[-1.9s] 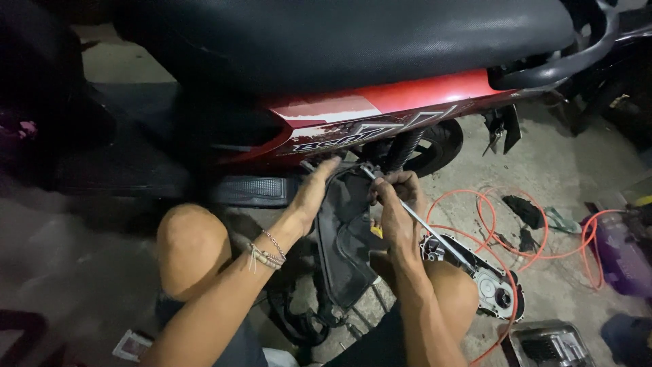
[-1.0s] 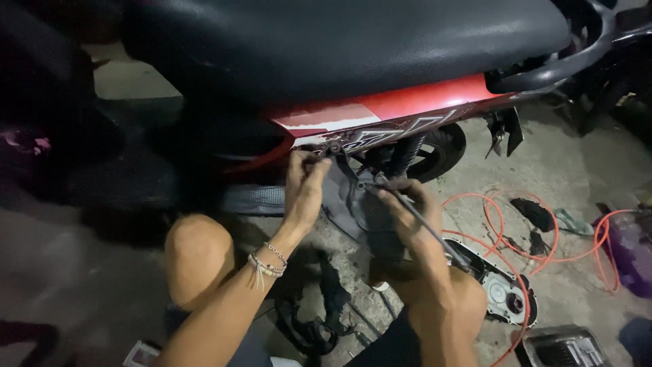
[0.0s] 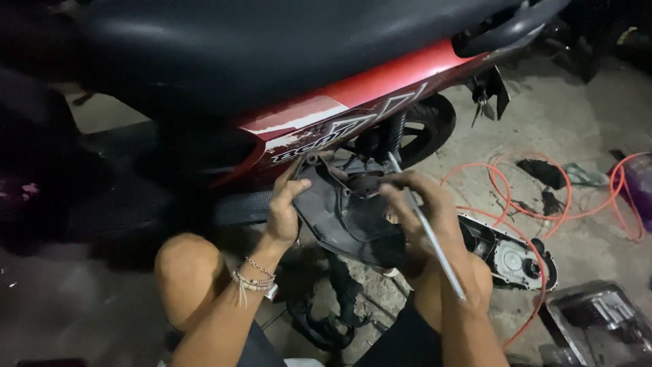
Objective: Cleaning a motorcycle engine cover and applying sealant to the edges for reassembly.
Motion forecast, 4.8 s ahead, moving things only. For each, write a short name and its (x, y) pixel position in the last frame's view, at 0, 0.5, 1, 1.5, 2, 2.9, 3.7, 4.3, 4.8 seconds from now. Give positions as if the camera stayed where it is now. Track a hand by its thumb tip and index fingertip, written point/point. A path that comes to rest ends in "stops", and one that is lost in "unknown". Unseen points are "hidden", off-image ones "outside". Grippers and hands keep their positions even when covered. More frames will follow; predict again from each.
black plastic engine cover: (346, 212) (357, 193) (348, 184) (361, 193) (356, 196) (346, 192) (348, 194) (347, 198) (347, 200)
long metal screwdriver: (427, 226) (439, 224) (424, 217) (407, 214) (446, 209) (443, 230) (433, 236) (448, 231) (440, 224)
left hand: (317, 188)/(333, 152) (312, 173)/(318, 139) (348, 194)/(342, 173) (356, 205)/(351, 181) (349, 205)/(345, 180) (337, 181)/(338, 170) (336, 190)/(338, 174) (340, 192)/(340, 166) (343, 198)/(342, 164)
right hand: (387, 194)/(385, 183) (387, 189)/(389, 176) (385, 178)/(390, 171) (360, 185)/(381, 178) (426, 158)/(423, 147) (377, 200)/(384, 191) (370, 200)/(378, 204) (386, 189)/(392, 196) (381, 187)/(387, 194)

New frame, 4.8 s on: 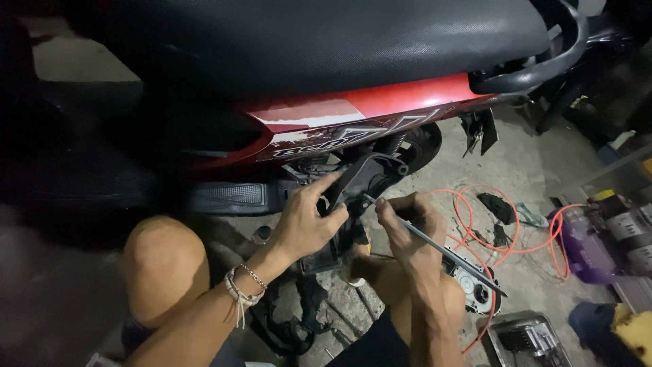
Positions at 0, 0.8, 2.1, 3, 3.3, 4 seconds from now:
black plastic engine cover: (348, 209) (348, 209) (349, 210) (362, 158) (358, 151) (338, 169)
long metal screwdriver: (435, 246) (435, 247) (436, 249) (431, 257) (413, 266) (386, 262)
left hand: (345, 206)/(349, 172) (346, 208)/(350, 175) (334, 200)/(338, 178) (348, 193)/(330, 213) (338, 189)/(330, 163) (320, 188)/(317, 184)
right hand: (382, 201)/(386, 209) (387, 199)/(394, 204) (385, 202)/(392, 196) (400, 207)/(392, 200) (380, 213)/(372, 201) (355, 213)/(344, 211)

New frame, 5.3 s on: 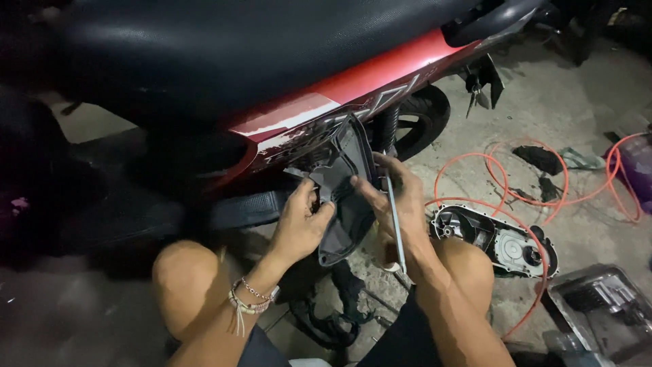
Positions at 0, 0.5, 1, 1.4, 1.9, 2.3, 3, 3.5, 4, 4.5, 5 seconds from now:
black plastic engine cover: (346, 189) (350, 190) (349, 189) (347, 188) (343, 190) (345, 190) (352, 196) (350, 201) stops
left hand: (329, 206)/(324, 180) (339, 208)/(333, 176) (349, 200)/(335, 176) (337, 197)/(333, 184) (340, 202)/(337, 193) (329, 201)/(333, 202) (346, 207)/(336, 186) (350, 203)/(337, 193) (347, 211)/(337, 201) (353, 210)/(333, 194) (348, 209)/(335, 201)
right hand: (354, 178)/(373, 155) (360, 178)/(377, 154) (355, 183)/(373, 153) (354, 180)/(372, 149) (352, 185)/(369, 155) (354, 186)/(371, 153) (353, 190)/(365, 155) stops

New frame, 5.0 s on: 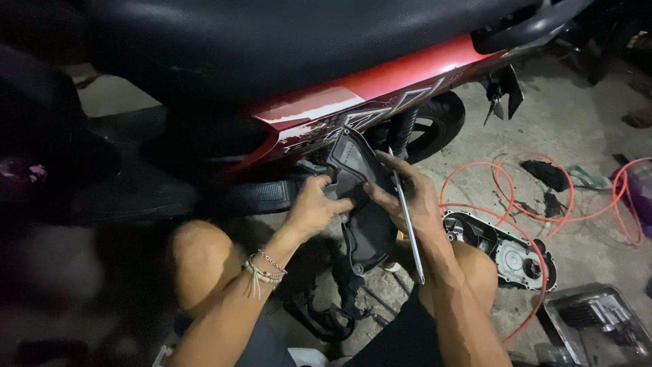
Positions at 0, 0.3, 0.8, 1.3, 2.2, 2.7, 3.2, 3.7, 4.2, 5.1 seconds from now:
black plastic engine cover: (363, 198) (362, 199) (357, 192) (347, 180) (346, 181) (349, 178) (353, 176) (345, 173) (335, 159) (340, 164)
long metal screwdriver: (406, 216) (407, 217) (405, 214) (376, 207) (382, 209) (396, 207) (404, 210) (435, 211) (398, 237) (386, 226)
left hand: (359, 204)/(346, 196) (359, 207)/(347, 195) (354, 200)/(340, 191) (346, 190)/(336, 181) (348, 192)/(333, 186) (352, 191)/(336, 179) (350, 189)/(340, 182) (344, 181)/(330, 171) (345, 176)/(323, 169) (341, 177)/(332, 175)
right hand: (365, 188)/(377, 155) (364, 190)/(376, 156) (360, 183)/(372, 157) (348, 184)/(367, 151) (349, 183)/(362, 146) (366, 168)/(367, 149) (374, 162)/(369, 145) (418, 156)/(416, 144) (354, 187)/(361, 181) (349, 185)/(354, 183)

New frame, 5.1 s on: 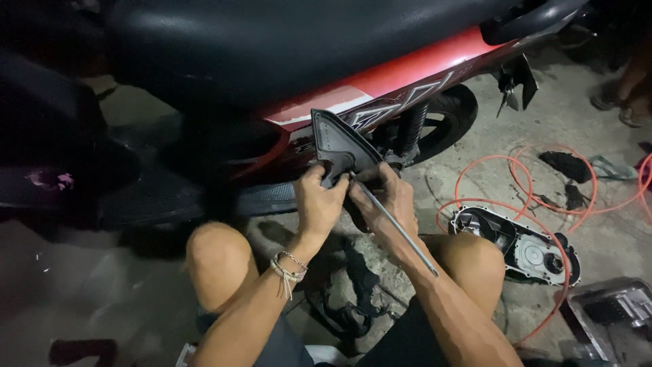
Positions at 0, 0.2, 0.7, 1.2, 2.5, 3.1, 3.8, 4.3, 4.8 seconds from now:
black plastic engine cover: (345, 163) (341, 160) (348, 163) (347, 168) (348, 164) (354, 154) (365, 138) (365, 134) (352, 136)
long metal screwdriver: (393, 223) (391, 231) (394, 219) (391, 212) (373, 206) (438, 209) (432, 228) (440, 225) (507, 251)
left hand: (348, 176)/(339, 175) (346, 175)/(335, 172) (358, 178)/(336, 169) (356, 181)/(342, 172) (354, 181)/(344, 178) (372, 153)/(333, 148) (362, 179)/(353, 173) (362, 163)/(353, 169) (357, 162)/(350, 174)
right hand: (355, 184)/(361, 181) (354, 182)/(362, 179) (385, 159)/(384, 150) (362, 171)/(378, 147) (361, 164)/(371, 140) (385, 163)/(389, 158) (405, 162)/(412, 148) (420, 157)/(424, 127) (480, 178)/(481, 169)

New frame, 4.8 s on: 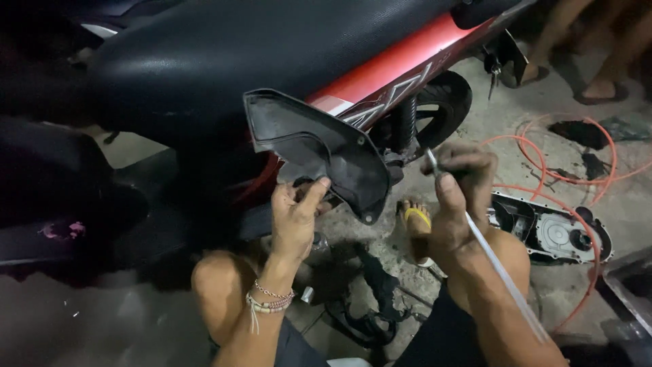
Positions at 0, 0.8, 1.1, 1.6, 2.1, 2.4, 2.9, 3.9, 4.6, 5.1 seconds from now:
black plastic engine cover: (320, 151) (309, 147) (305, 146) (304, 150) (308, 150) (310, 153) (306, 152) (312, 150) (310, 153) (310, 158)
long metal screwdriver: (487, 248) (449, 201) (444, 199) (434, 200) (436, 199) (440, 203) (428, 196) (429, 203) (423, 207) (422, 212)
left hand: (329, 176)/(324, 189) (321, 172)/(316, 185) (321, 170)/(317, 187) (320, 172)/(312, 181) (323, 170)/(305, 192) (325, 175)/(320, 197) (320, 176)/(316, 191) (321, 176)/(305, 165) (338, 185)/(308, 177) (334, 178)/(314, 182)
right hand: (446, 175)/(449, 165) (390, 195)/(391, 184) (392, 194)/(398, 184) (387, 197)/(394, 189) (389, 201)/(396, 190) (389, 200)/(397, 190) (388, 197)/(392, 187) (382, 203)/(387, 192) (378, 207)/(381, 197) (373, 210)/(373, 202)

